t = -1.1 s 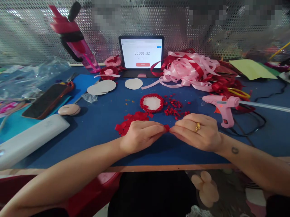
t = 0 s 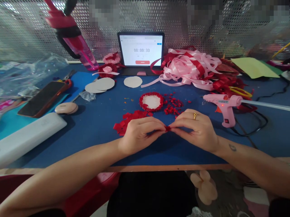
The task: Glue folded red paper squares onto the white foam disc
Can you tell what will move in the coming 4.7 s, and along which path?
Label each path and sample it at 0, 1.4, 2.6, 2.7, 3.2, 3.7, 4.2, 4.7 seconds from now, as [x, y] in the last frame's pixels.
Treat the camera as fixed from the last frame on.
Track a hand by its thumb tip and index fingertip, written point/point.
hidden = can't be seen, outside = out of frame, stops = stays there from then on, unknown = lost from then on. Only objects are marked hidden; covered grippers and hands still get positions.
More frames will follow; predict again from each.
left hand: [165, 132]/[167, 132] [165, 132]/[168, 130] [165, 132]/[166, 132] [164, 132]/[166, 133] [164, 135]/[165, 139] [164, 133]/[166, 136] [163, 135]/[164, 139] [163, 136]/[165, 138]
right hand: [172, 129]/[171, 128] [172, 134]/[169, 136] [172, 133]/[168, 132] [172, 133]/[168, 132] [171, 135]/[172, 136] [171, 133]/[171, 135] [171, 135]/[171, 138] [172, 135]/[172, 138]

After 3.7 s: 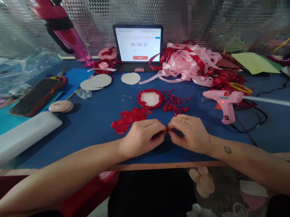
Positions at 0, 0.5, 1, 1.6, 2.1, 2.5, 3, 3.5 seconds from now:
left hand: [163, 131]/[165, 133] [162, 133]/[163, 137] [162, 134]/[164, 136] [162, 134]/[161, 140] [162, 133]/[159, 141] [163, 128]/[165, 131] [161, 130]/[165, 132] [162, 130]/[166, 129]

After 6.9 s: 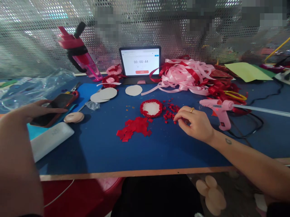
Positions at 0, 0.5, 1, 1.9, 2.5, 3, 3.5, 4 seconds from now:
pink hot glue gun: [220, 108] [220, 108] [220, 108] [220, 108] [220, 108] [220, 108] [219, 109] [205, 133]
small red paper square: hidden hidden [149, 131] [173, 135] stops
left hand: [72, 103]/[56, 104] [84, 98]/[72, 92] [149, 130]/[151, 131] [169, 134]/[171, 129] [173, 148]/[172, 141] stops
right hand: [181, 119]/[176, 121] [180, 120]/[176, 122] [182, 120]/[177, 122] [176, 132]/[175, 133] [179, 125]/[177, 122] [222, 133]/[229, 135] [215, 117]/[220, 121] [204, 142]/[200, 139]

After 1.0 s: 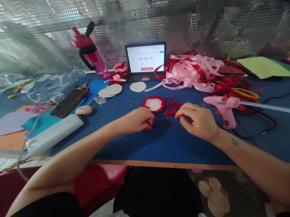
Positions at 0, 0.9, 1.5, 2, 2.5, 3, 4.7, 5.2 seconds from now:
pink hot glue gun: [224, 106] [224, 106] [224, 106] [224, 106] [223, 106] [204, 129] [197, 131] hidden
small red paper square: [149, 125] [172, 130] stops
left hand: [149, 124]/[151, 125] [169, 129]/[171, 124] [171, 143]/[172, 136] [170, 143]/[172, 138] [170, 143]/[171, 138] [169, 142]/[172, 137] [167, 140]/[171, 137] [169, 141]/[169, 139]
right hand: [182, 116]/[177, 118] [175, 127]/[175, 128] [179, 121]/[177, 118] [224, 131]/[233, 134] [218, 115]/[224, 119] [204, 139]/[199, 135] [203, 143]/[205, 141] unknown

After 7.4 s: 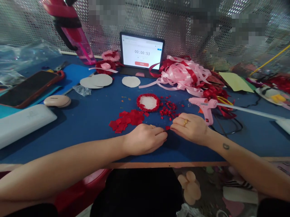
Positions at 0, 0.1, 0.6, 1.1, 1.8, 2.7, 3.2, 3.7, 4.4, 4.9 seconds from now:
left hand: [165, 139]/[164, 136] [164, 133]/[163, 132] [164, 131]/[163, 130] [164, 132]/[165, 132] [165, 131]/[168, 132] [166, 133]/[168, 134] [165, 132]/[169, 131] [162, 131]/[169, 130] [164, 131]/[166, 130] [165, 133]/[164, 136]
right hand: [173, 127]/[172, 127] [173, 124]/[172, 124] [176, 130]/[174, 132] [176, 131]/[174, 133] [172, 131]/[171, 128] [172, 132]/[170, 131] [172, 134]/[168, 135] [171, 133]/[168, 134] [172, 132]/[169, 131] [171, 134]/[168, 134]

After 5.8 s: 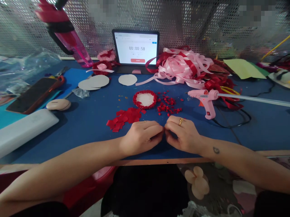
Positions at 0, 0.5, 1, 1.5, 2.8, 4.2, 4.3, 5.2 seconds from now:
left hand: [160, 131]/[161, 134] [160, 131]/[163, 131] [160, 130]/[160, 134] [161, 129]/[163, 130] [160, 130]/[162, 132] [146, 103]/[146, 103] [140, 96]/[141, 96] [133, 110]/[136, 111]
right hand: [168, 132]/[167, 134] [168, 131]/[166, 133] [168, 131]/[167, 134] [169, 129]/[167, 130] [168, 130]/[167, 132] [177, 112]/[179, 113] [178, 112]/[178, 111] [175, 112]/[174, 112]

